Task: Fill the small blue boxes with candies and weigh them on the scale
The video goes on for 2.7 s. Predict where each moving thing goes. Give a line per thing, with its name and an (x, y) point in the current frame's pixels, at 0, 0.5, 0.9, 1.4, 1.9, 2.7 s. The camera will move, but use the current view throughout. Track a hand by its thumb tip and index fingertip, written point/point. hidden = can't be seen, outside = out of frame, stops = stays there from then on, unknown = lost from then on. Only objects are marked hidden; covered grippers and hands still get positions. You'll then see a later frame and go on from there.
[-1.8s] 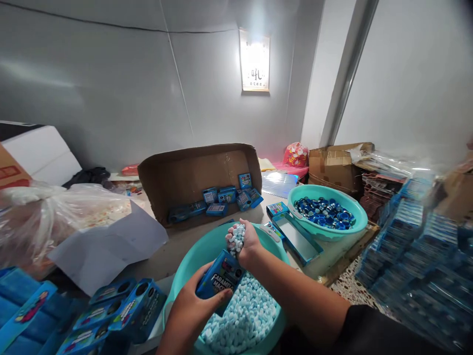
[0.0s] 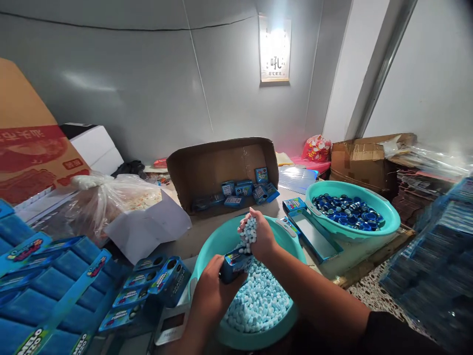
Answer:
handful of blue and white candies: (249, 232) (251, 230) (248, 232) (246, 236) (244, 234) (241, 238)
right hand: (249, 209)/(248, 219) (251, 208)/(250, 219) (245, 210)/(245, 222) (243, 211)/(242, 224) (242, 212)/(239, 227) (238, 215)/(236, 231)

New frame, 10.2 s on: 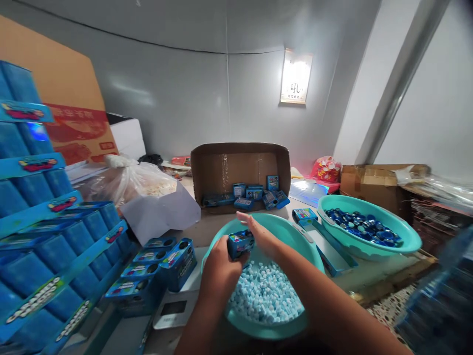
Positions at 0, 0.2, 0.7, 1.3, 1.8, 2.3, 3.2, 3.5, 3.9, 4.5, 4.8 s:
right hand: (246, 216)/(235, 219) (249, 220)/(249, 212) (255, 227)/(252, 227) (247, 308)/(233, 293) (266, 325)/(253, 321) (258, 289)/(269, 279) unknown

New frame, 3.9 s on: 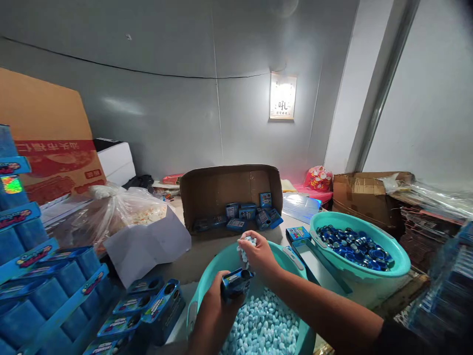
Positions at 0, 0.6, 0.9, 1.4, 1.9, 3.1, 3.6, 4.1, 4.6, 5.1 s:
small blue candy box: (237, 283) (239, 283) (237, 282) (237, 285) (236, 285) (240, 287) (238, 291) (236, 283) (209, 282) (189, 245)
handful of blue and white candies: (245, 249) (244, 253) (242, 254) (246, 257) (247, 260) (250, 256) hidden hidden hidden hidden
left hand: (239, 291)/(234, 278) (239, 294)/(235, 279) (239, 294)/(234, 278) (242, 294)/(234, 278) (240, 292)/(233, 276) (247, 290)/(238, 275) (251, 309)/(241, 283) (246, 299)/(231, 274) (217, 276)/(198, 272) (197, 241)/(184, 226)

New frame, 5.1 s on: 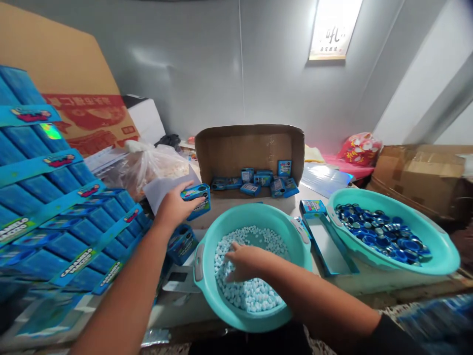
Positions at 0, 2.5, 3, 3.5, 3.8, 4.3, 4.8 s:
small blue candy box: (197, 200) hidden hidden hidden (178, 215) stops
right hand: (227, 281)/(226, 259) (191, 226)/(186, 225) (182, 229)/(177, 230) (185, 230)/(180, 228) (183, 236)/(172, 232) (218, 230)/(219, 232) (234, 265)/(230, 270)

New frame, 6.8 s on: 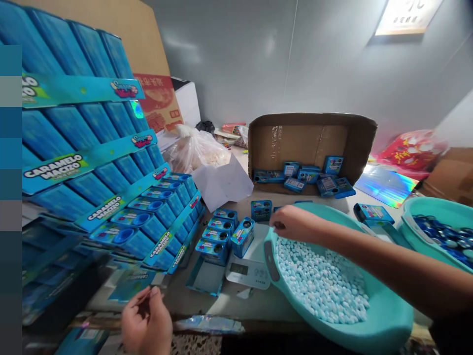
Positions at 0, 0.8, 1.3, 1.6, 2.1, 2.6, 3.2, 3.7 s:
left hand: (157, 287)/(148, 289) (163, 284)/(150, 289) (166, 282)/(152, 287) (167, 282)/(153, 286) (165, 284)/(152, 288) stops
right hand: (279, 231)/(277, 236) (312, 285)/(299, 270) (313, 291)/(302, 281) (313, 283)/(304, 281) (271, 230)/(264, 233) (260, 221)/(250, 225) (268, 219)/(255, 223) (343, 254)/(328, 248)

